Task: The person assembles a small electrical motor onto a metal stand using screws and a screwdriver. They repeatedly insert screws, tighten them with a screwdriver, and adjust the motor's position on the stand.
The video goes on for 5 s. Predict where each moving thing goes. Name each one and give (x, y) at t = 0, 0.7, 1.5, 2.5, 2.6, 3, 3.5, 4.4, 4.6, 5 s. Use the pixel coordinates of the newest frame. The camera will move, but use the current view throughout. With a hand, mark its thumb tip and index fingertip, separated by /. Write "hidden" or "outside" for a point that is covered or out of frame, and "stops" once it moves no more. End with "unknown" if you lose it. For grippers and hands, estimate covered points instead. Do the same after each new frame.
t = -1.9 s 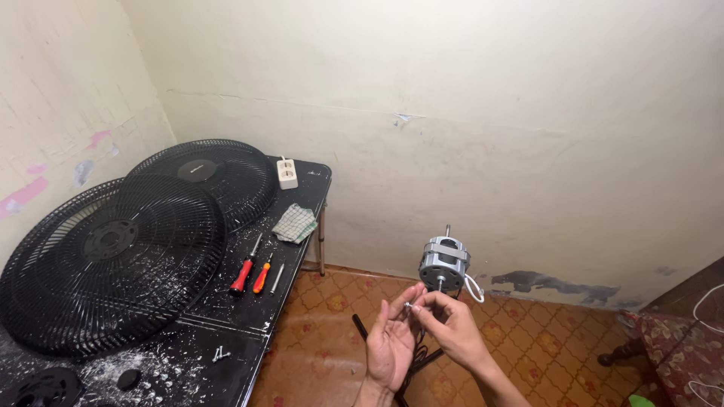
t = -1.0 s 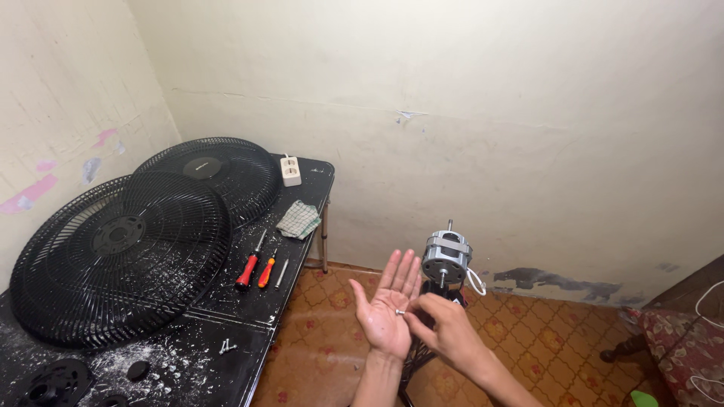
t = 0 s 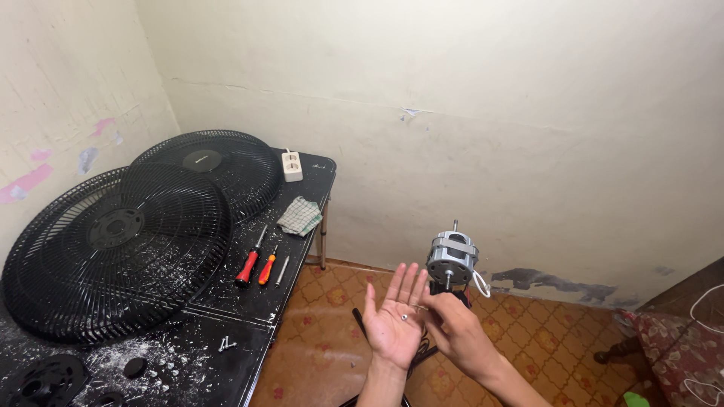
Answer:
silver electric fan motor: (452, 259) (452, 259) (452, 259) (440, 263) (439, 265) (440, 269) (437, 264) (411, 249) (406, 250) (430, 264)
small silver screw: (404, 318) (426, 312) (448, 305) hidden hidden hidden hidden hidden hidden hidden
left hand: (368, 284)/(403, 263) (388, 277)/(429, 260) (436, 306)/(449, 309) (414, 265)/(423, 270) (419, 270)/(428, 262) (427, 273)/(438, 273) (419, 275)/(429, 271) (382, 274)/(387, 269) (394, 271)/(388, 269) (405, 274)/(411, 279)
right hand: (426, 320)/(424, 301) (429, 327)/(428, 312) (453, 315)/(457, 304) (470, 310)/(472, 292) (466, 316)/(467, 298) (445, 322)/(442, 310) (439, 310)/(436, 300) (434, 275)/(434, 273) (433, 270)/(431, 270) (454, 276)/(458, 272)

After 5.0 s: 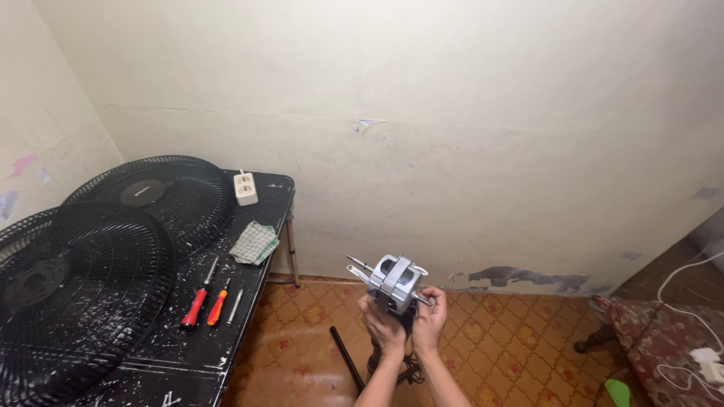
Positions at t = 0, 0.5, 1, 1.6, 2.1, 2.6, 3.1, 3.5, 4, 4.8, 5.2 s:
silver electric fan motor: (395, 283) (398, 286) (410, 301) (411, 302) (410, 298) (412, 296) (410, 299) (408, 298) (409, 298) (411, 298) (406, 302)
left hand: (370, 296)/(377, 299) (364, 300)/(366, 297) (380, 307)/(380, 302) (384, 309)/(384, 305) (391, 314)/(391, 308) (392, 310)/(393, 306) (388, 306)/(389, 302) (393, 307)/(389, 301) (400, 322)/(393, 306) (402, 315)/(399, 307) (353, 315)/(351, 317)
right hand: (421, 293)/(424, 287) (455, 301)/(455, 290) (448, 321)/(444, 313) (423, 319)/(428, 310) (417, 319)/(421, 309) (421, 317)/(424, 304) (420, 317)/(399, 293) (413, 316)/(403, 295) (414, 315)/(404, 295) (421, 315)/(400, 296) (421, 315)/(390, 292)

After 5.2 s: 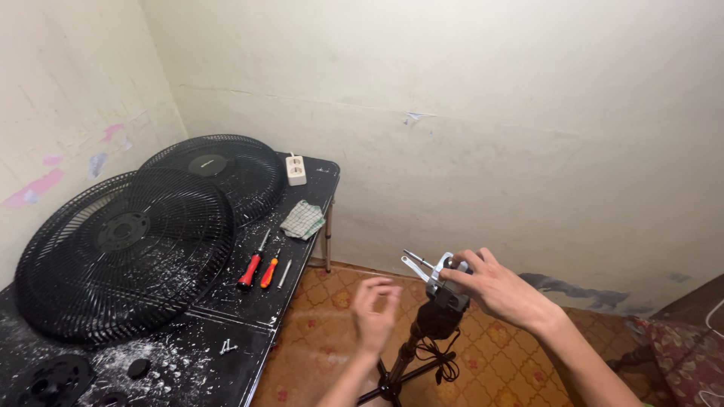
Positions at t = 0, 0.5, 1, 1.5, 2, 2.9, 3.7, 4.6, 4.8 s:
small red and orange screwdriver: (270, 270) (270, 270) (271, 253) (374, 271) (419, 290) (434, 286) (435, 284) (496, 262) (498, 264)
left hand: (398, 290)/(395, 292) (272, 269)/(264, 265) (271, 262)/(262, 265) (370, 278)/(388, 275) (416, 293)/(427, 284) (430, 289)/(437, 276) (429, 288)/(433, 271) (468, 292)/(446, 271) (469, 290)/(448, 271)
right hand: (464, 294)/(437, 270) (463, 293)/(436, 272) (462, 296)/(434, 274) (462, 295)/(440, 274) (459, 292)/(446, 273) (463, 292)/(460, 269) (445, 305)/(446, 281) (511, 279)/(490, 281) (513, 281)/(492, 281)

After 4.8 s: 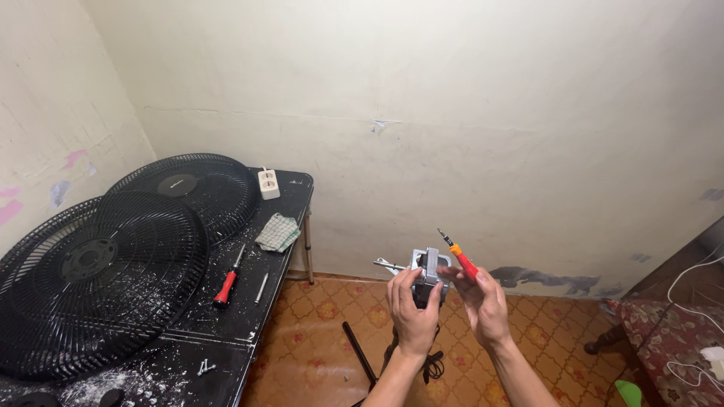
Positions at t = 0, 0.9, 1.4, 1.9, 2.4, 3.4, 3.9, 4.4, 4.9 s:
small red and orange screwdriver: (462, 258) (494, 293) (478, 295) (478, 297) (471, 302) (467, 300) (467, 292) (463, 287) (476, 291)
left hand: (440, 286)/(418, 270) (435, 285)/(416, 272) (433, 286)/(415, 273) (435, 286)/(416, 273) (434, 286)/(418, 274) (442, 298)/(425, 273) (458, 293)/(426, 270) (450, 289)/(423, 267) (449, 289)/(417, 268)
right hand: (481, 273)/(462, 275) (504, 294)/(500, 289) (484, 298)/(479, 291) (487, 300)/(480, 292) (470, 310)/(465, 288) (459, 306)/(447, 275) (467, 297)/(450, 275) (464, 296)/(458, 278) (482, 302)/(485, 283)

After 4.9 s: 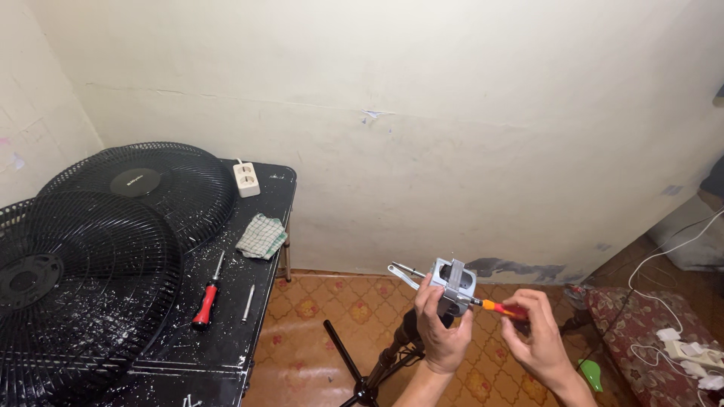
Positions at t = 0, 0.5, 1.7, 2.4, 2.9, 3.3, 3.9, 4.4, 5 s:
small red and orange screwdriver: (498, 308) (492, 314) (475, 312) (479, 303) (483, 306) (487, 307) (488, 306) (486, 308) (484, 309)
left hand: (469, 306)/(440, 286) (462, 305)/(436, 285) (463, 315)/(436, 282) (461, 307)/(423, 273) (461, 305)/(432, 279) (458, 303)/(431, 278) (458, 306)/(433, 282) stops
right hand: (504, 319)/(508, 300) (506, 329)/(513, 314) (470, 318)/(460, 284) (480, 313)/(473, 294) (483, 314)/(481, 295) (499, 318)/(502, 300) (508, 310)/(504, 300) (505, 318)/(500, 298) (508, 321)/(513, 290)

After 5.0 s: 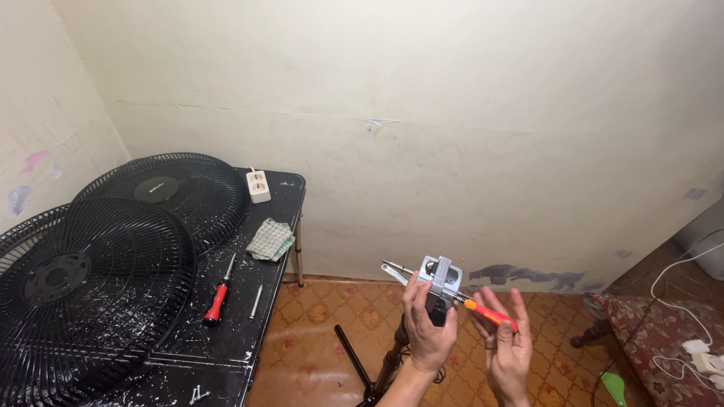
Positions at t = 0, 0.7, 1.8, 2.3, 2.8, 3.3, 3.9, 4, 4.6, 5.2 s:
small red and orange screwdriver: (482, 310) (478, 311) (478, 309) (479, 310) (481, 309) (478, 313) (481, 312) (483, 311) (488, 282) (487, 287)
right hand: (505, 321)/(511, 291) (488, 330)/(495, 308) (488, 324)/(489, 306) (490, 326)/(491, 307) (488, 321)/(490, 308) (486, 327)/(487, 312) (495, 330)/(494, 310) (497, 331)/(505, 308) (519, 280)/(504, 260) (513, 291)/(522, 266)

